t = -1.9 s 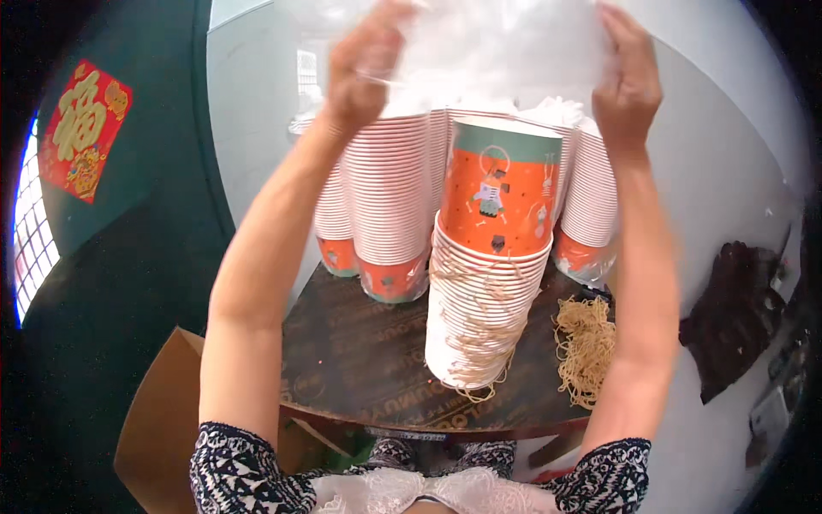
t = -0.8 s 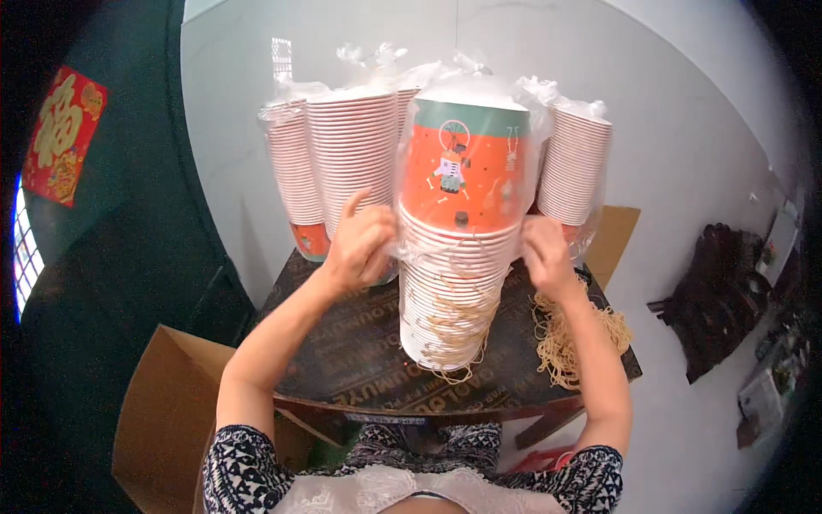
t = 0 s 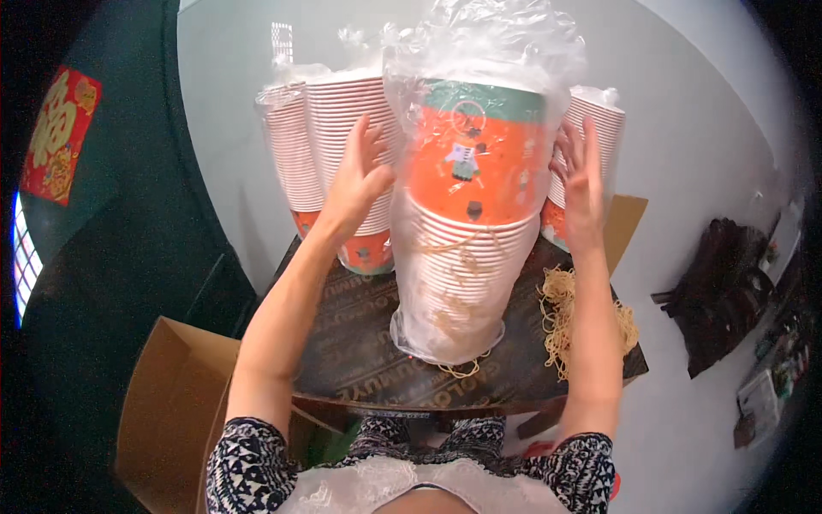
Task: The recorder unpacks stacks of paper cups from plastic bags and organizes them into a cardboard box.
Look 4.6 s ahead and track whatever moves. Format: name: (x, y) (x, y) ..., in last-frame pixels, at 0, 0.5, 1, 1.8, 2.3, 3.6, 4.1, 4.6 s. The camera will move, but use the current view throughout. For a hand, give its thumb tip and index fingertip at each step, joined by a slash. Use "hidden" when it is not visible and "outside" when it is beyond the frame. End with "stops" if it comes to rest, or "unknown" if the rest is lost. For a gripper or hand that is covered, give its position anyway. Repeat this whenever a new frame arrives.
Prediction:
stack of orange paper cups with string handles: (466, 225) (464, 227) (452, 231) (436, 225) (425, 227) (346, 300) (369, 303) (389, 302)
clear plastic bag: (469, 186) (468, 201) (446, 219) (419, 223) (413, 226) (346, 304) (371, 313) (431, 327)
left hand: (391, 169)/(367, 122) (437, 322)/(405, 251) (378, 271)/(381, 221) (385, 288)/(381, 260) (392, 350)/(395, 326) (393, 365)/(390, 352) (413, 404)/(371, 353) (407, 402)/(380, 338)
right hand: (576, 172)/(578, 127) (481, 307)/(510, 256) (534, 271)/(562, 223) (448, 317)/(490, 260) (443, 366)/(479, 291) (416, 324)/(417, 272) (457, 349)/(456, 295) (549, 323)/(534, 302)

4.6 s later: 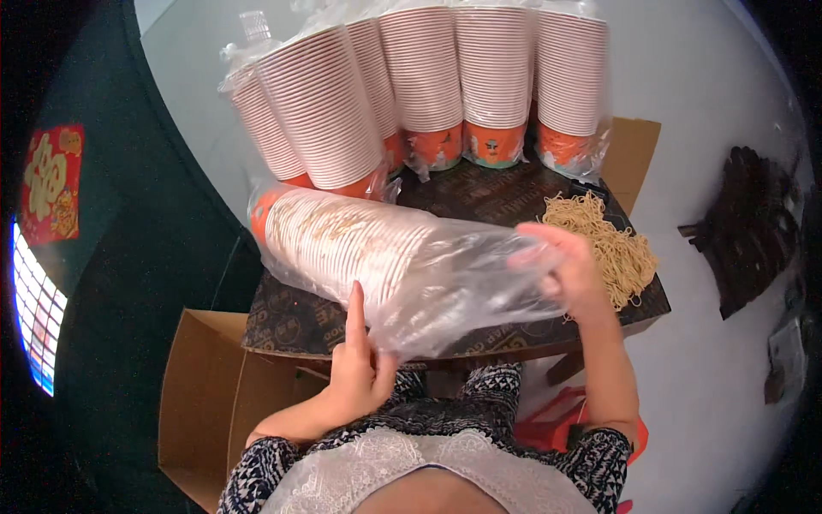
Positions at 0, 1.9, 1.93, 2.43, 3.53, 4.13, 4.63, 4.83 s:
stack of orange paper cups with string handles: (344, 248) (358, 246) (357, 244) (355, 241) (349, 242) (175, 281) (157, 448) (175, 466)
clear plastic bag: (405, 270) (405, 274) (405, 272) (393, 255) (395, 260) (245, 250) (148, 362) (166, 391)
left hand: (387, 352)/(347, 287) (464, 316)/(479, 296) (461, 317)/(474, 301) (468, 306)/(470, 293) (449, 303)/(447, 295) (168, 275)/(169, 250) (95, 395)/(97, 379) (101, 398)/(104, 379)
right hand: (541, 256)/(522, 233) (526, 336)/(508, 319) (540, 318)/(524, 292) (486, 307)/(493, 262) (509, 373)/(507, 317) (445, 354)/(432, 333) (340, 405)/(320, 414) (319, 430)/(289, 437)

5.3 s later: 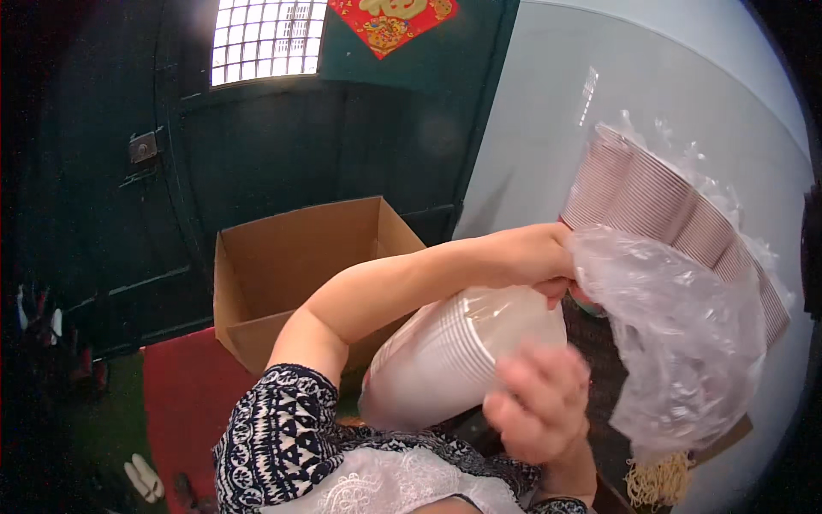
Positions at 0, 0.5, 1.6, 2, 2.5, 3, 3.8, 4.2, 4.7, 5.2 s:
stack of orange paper cups with string handles: (456, 353) (453, 366) (409, 374) (407, 380) (395, 382) (394, 385) (402, 393) (409, 385) stops
clear plastic bag: (578, 315) (494, 367) (406, 395) (392, 384) (395, 392) (393, 390) (403, 388) (399, 387) (398, 395) (401, 396)
left hand: (583, 281)/(573, 300) (499, 372)/(490, 374) (408, 368)/(417, 382) (394, 380)/(403, 387) (389, 397)/(388, 400) (376, 384)/(378, 378) (398, 390)/(403, 386) (397, 384)/(394, 381) (396, 386)/(393, 391) (400, 389)/(397, 389)
right hand: (506, 402)/(502, 388) (530, 379)/(534, 380) (398, 377)/(401, 385) (383, 377)/(373, 379) (392, 405)/(396, 405) (398, 410)/(396, 409) (414, 378)/(418, 365) (396, 392)/(392, 395) (398, 388)/(395, 390) (398, 390)/(399, 394)

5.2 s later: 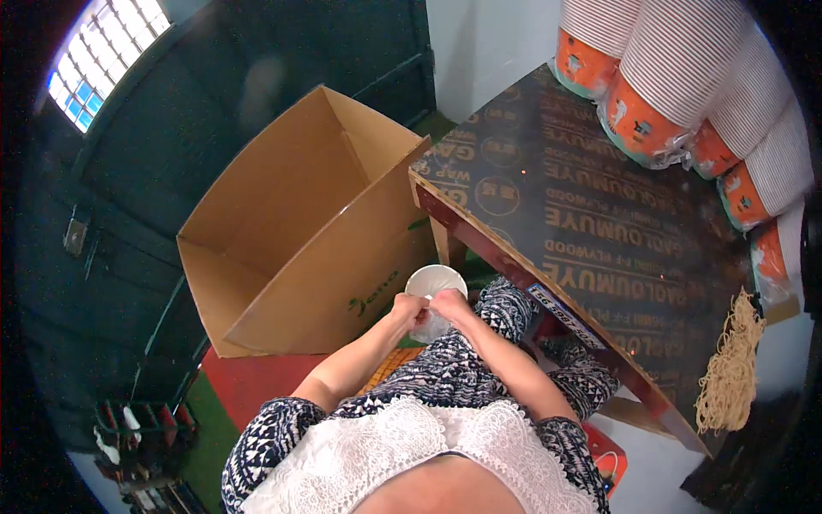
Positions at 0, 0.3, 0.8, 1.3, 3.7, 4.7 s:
stack of orange paper cups with string handles: (435, 290) (436, 291) (435, 291) (439, 295) (93, 193) (265, 256)
clear plastic bag: (432, 308) (434, 307) (433, 305) (435, 309) (93, 193) (262, 251)
right hand: (425, 302)/(429, 306) (432, 298)/(438, 300) (429, 301)/(433, 302) (432, 303)/(433, 308) (344, 260)/(312, 229) (365, 291)/(373, 285)

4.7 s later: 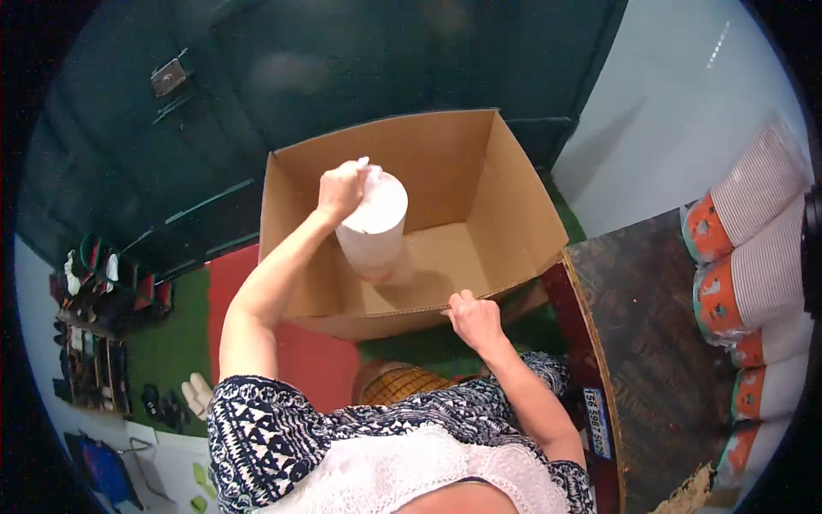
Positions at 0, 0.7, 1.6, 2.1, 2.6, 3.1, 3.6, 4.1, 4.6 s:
stack of orange paper cups with string handles: (374, 225) (445, 221) (475, 207) (484, 212) stops
clear plastic bag: (374, 218) (444, 217) (475, 203) (486, 208) stops
bagged stack of orange paper cups: (758, 276) (758, 276) (758, 276) (758, 276) (772, 268) (723, 365) (688, 359) (708, 388) (703, 395)
left hand: (364, 170)/(362, 168) (430, 161)/(424, 169) (478, 130)/(483, 136) (707, 202)/(696, 217) (767, 217)/(761, 223) (713, 304)/(713, 275) (692, 316)/(701, 284) (647, 390)/(633, 397) (622, 419)/(597, 441)
right hand: (446, 310)/(458, 311) (534, 397)/(533, 385) (591, 412)/(601, 396) (738, 354)/(747, 346) (775, 315)/(762, 300) (716, 374)/(715, 351) (696, 379)/(688, 365) (608, 473)/(618, 472) (608, 462)/(607, 464)

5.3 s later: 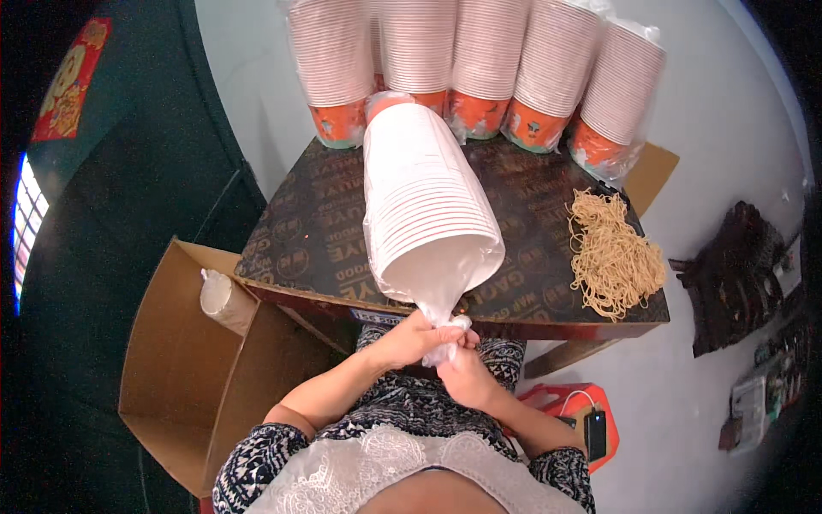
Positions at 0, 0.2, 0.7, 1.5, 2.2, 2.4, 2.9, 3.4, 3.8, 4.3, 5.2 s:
bagged stack of orange paper cups: (428, 206) (428, 204) (418, 198) (405, 206) (424, 208) (422, 212) (418, 211) (409, 209) stops
pile of tan strings: (614, 254) (614, 254) (614, 254) (614, 254) (614, 254) (614, 254) (603, 258) (540, 246) stops
left hand: (461, 331)/(471, 330) (443, 292)/(458, 311) (415, 287)/(446, 316) (410, 370)/(396, 377) (403, 325)/(406, 321) (383, 310)/(397, 326) (391, 313)/(397, 337) stops
right hand: (439, 357)/(432, 353) (426, 391)/(427, 383) (441, 372)/(461, 372) (425, 288)/(420, 306) (418, 358)/(422, 344) (601, 269)/(605, 259) (632, 266)/(633, 257) (632, 248)/(627, 244) (614, 239)/(642, 244) (609, 246)/(642, 244) (530, 273)/(564, 221)

